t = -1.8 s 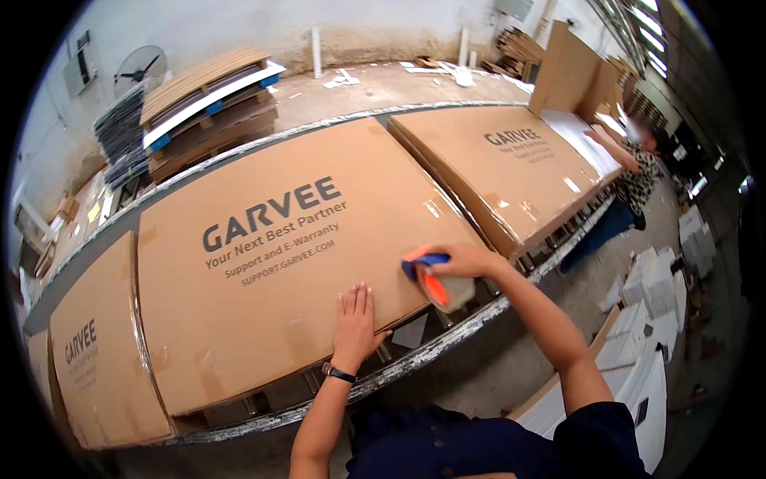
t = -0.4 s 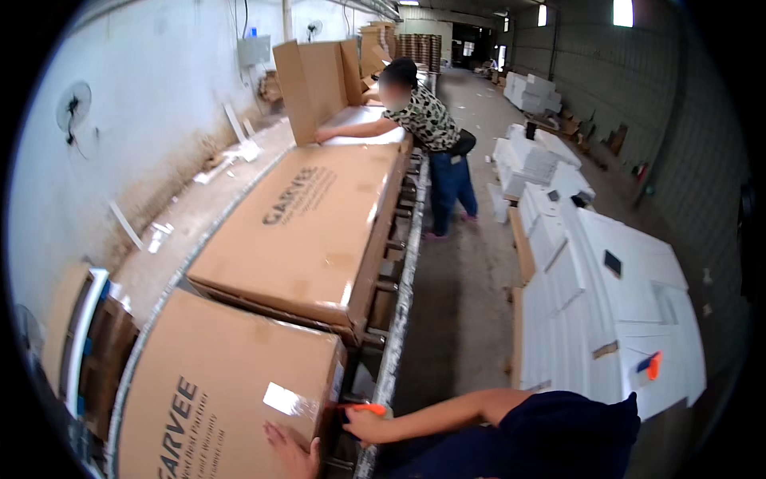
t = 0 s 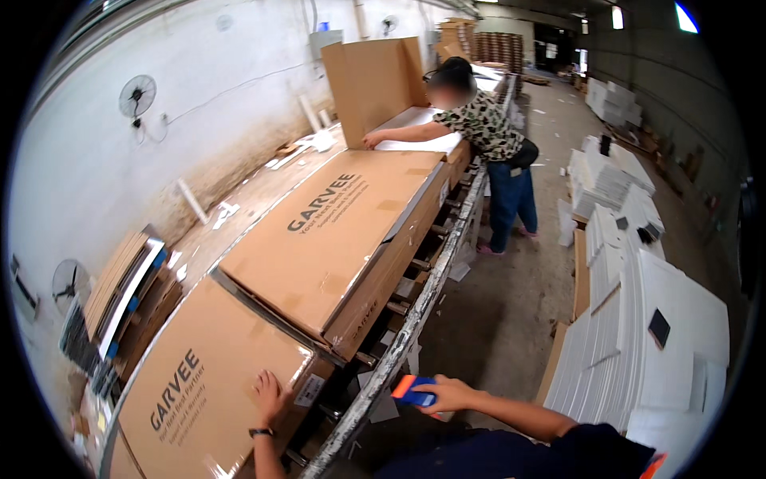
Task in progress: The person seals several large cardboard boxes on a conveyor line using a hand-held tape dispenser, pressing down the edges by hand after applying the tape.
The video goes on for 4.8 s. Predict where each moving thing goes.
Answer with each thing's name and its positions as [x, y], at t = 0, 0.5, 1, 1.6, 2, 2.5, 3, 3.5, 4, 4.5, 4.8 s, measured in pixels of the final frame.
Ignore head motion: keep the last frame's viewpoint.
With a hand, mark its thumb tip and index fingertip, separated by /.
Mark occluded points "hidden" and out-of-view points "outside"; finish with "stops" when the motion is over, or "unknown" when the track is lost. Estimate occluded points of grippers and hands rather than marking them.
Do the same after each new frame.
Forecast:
blue and orange tape dispenser with clear tape roll: [418, 394] [509, 319] [486, 153] [414, 171] [421, 173] [436, 177] [448, 189] [451, 192] [409, 169] [408, 159] [408, 159]
left hand: [293, 391]/[268, 372] [376, 275]/[349, 253] [383, 281]/[354, 259] [383, 286]/[359, 273] [382, 290]/[356, 275] [424, 232]/[407, 213] [419, 228]/[408, 215] unknown
right hand: [421, 413]/[415, 391] [519, 323]/[519, 311] [513, 160]/[503, 157] [422, 188]/[420, 170] [431, 191]/[431, 172] [450, 184]/[447, 177] [466, 198]/[468, 197] [465, 195]/[465, 198] [415, 163]/[409, 166] [433, 204]/[429, 199] [432, 224]/[425, 214]

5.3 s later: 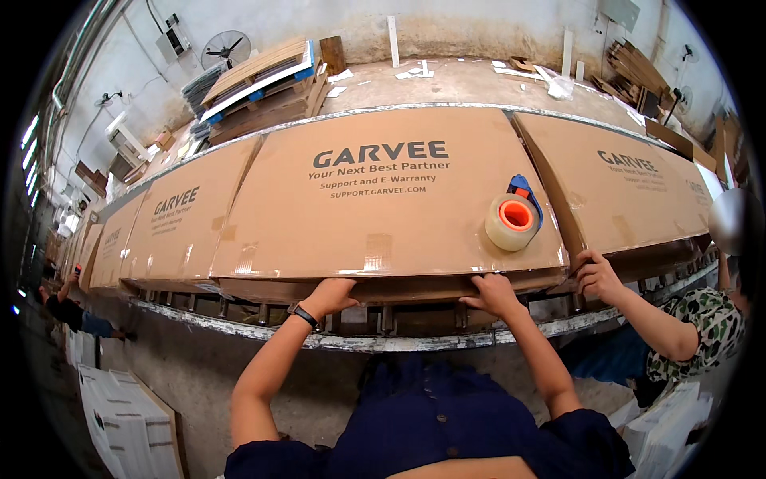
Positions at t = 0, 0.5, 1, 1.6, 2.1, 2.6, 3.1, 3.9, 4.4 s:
blue and orange tape dispenser with clear tape roll: [513, 216] [513, 216] [513, 216] [513, 216] [513, 216] [509, 221] [507, 260] [526, 306] [512, 318]
left hand: [358, 304]/[357, 284] [360, 295]/[355, 287] [441, 298]/[457, 258] [437, 298]/[452, 263] [453, 297]/[466, 256] [458, 296]/[471, 257] [458, 292]/[472, 256] [462, 298]/[475, 265] [464, 293]/[475, 263]
right hand: [463, 303]/[475, 285] [476, 279]/[486, 281] [479, 276]/[485, 281] [485, 294]/[486, 275] [488, 289]/[486, 274] [537, 215]/[539, 217] [505, 272]/[535, 260] [526, 325]/[548, 344] [525, 342]/[525, 327]

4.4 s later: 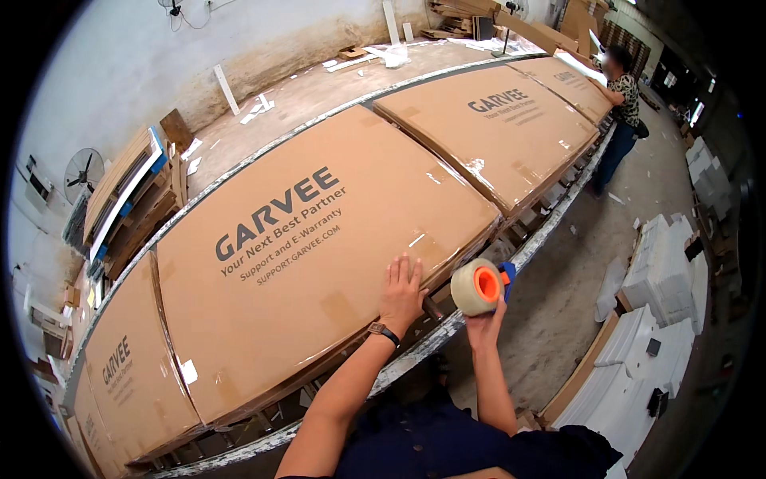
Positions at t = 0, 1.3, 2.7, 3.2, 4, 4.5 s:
blue and orange tape dispenser with clear tape roll: [482, 286] [445, 328] [451, 332] [484, 345] [441, 243] [435, 247]
left hand: [423, 291]/[417, 261] [430, 298]/[426, 294] [426, 301]/[421, 299] [428, 294]/[421, 267] [426, 294]/[409, 265] [423, 292]/[408, 263]
right hand: [503, 295]/[493, 283] [481, 317]/[455, 318] [483, 322]/[449, 324] [503, 348]/[476, 347] [414, 230]/[425, 220] [423, 244]/[427, 227]

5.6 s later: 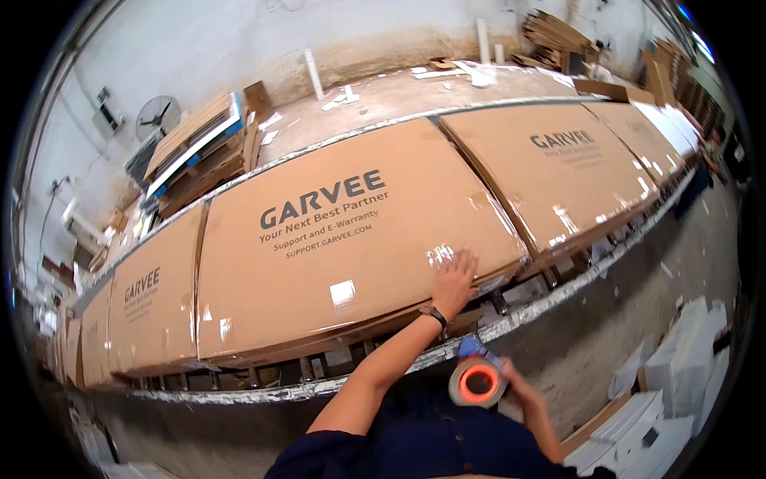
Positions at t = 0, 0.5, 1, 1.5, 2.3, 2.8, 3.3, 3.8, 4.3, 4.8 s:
blue and orange tape dispenser with clear tape roll: [478, 375] [442, 377] [357, 308] [364, 324] [358, 378] [368, 394] [372, 360] [366, 403] [226, 306] [229, 354]
left hand: [474, 294]/[472, 257] [347, 341]/[336, 297] [299, 355]/[285, 324] [303, 356]/[289, 325] [296, 351]/[282, 321] [298, 357]/[286, 326] [296, 356]/[282, 324] [268, 361]/[254, 323] [249, 365]/[234, 338] [250, 365]/[236, 339]
right hand: [496, 368]/[491, 360] [473, 377]/[463, 355] [347, 298]/[366, 277] [357, 320]/[381, 301] [351, 392]/[374, 368] [357, 411]/[377, 384] [357, 366]/[373, 347] [388, 394]/[380, 394] [224, 335]/[239, 312] [220, 356]/[239, 339]

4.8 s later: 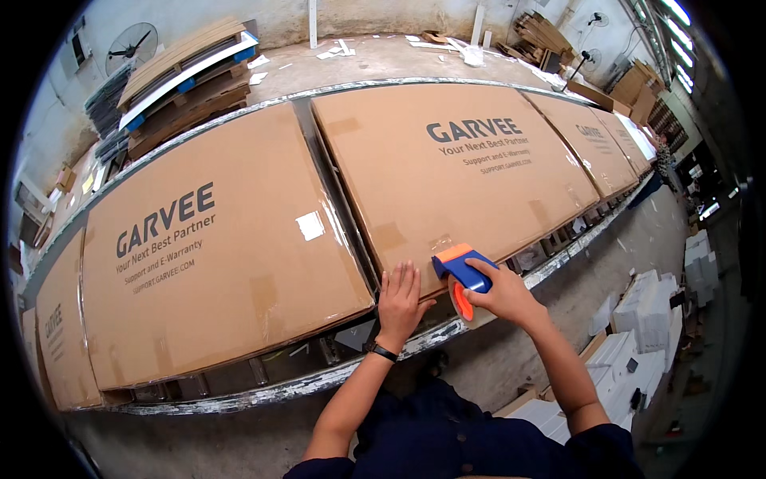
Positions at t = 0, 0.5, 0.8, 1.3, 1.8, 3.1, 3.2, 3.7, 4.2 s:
blue and orange tape dispenser with clear tape roll: [466, 280] [481, 342] [445, 311] [502, 360] [602, 354] [614, 190] [610, 183] [616, 230] [605, 219]
left hand: [431, 303]/[418, 270] [430, 304]/[417, 273] [428, 302]/[416, 274] [454, 295]/[438, 256] [588, 250]/[587, 221] [593, 210]/[592, 196] stops
right hand: [464, 285]/[472, 258] [473, 367]/[484, 334] [432, 332]/[445, 306] [527, 350]/[508, 344] [614, 361]/[603, 351] [616, 187]/[611, 183] [612, 181]/[607, 179] [617, 238]/[614, 228] [607, 226]/[603, 221]

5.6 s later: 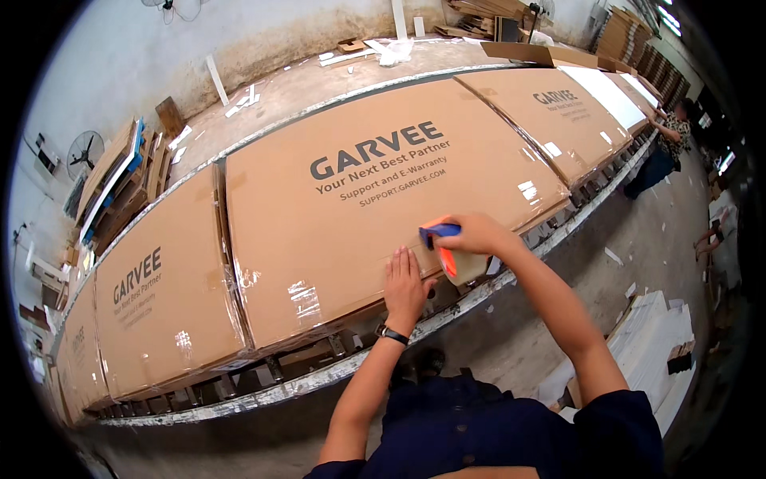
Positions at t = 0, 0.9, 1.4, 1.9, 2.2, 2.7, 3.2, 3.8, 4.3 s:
blue and orange tape dispenser with clear tape roll: [449, 250] [459, 294] [492, 331] [596, 132] [592, 124] [541, 196] [550, 223] [527, 249] [601, 232]
left hand: [431, 282]/[408, 253] [433, 286]/[411, 254] [454, 283]/[439, 245] [510, 237]/[498, 205] [511, 245]/[506, 220] [511, 240]/[510, 221] [508, 241]/[507, 222] [511, 241]/[510, 220] [559, 203]/[554, 171]
right hand: [444, 253]/[448, 229] [450, 321]/[460, 293] [496, 327]/[499, 311] [605, 155]/[610, 127] [603, 141]/[602, 119] [540, 194]/[536, 186] [551, 230]/[547, 214] [523, 267]/[527, 247] [614, 233]/[609, 223]

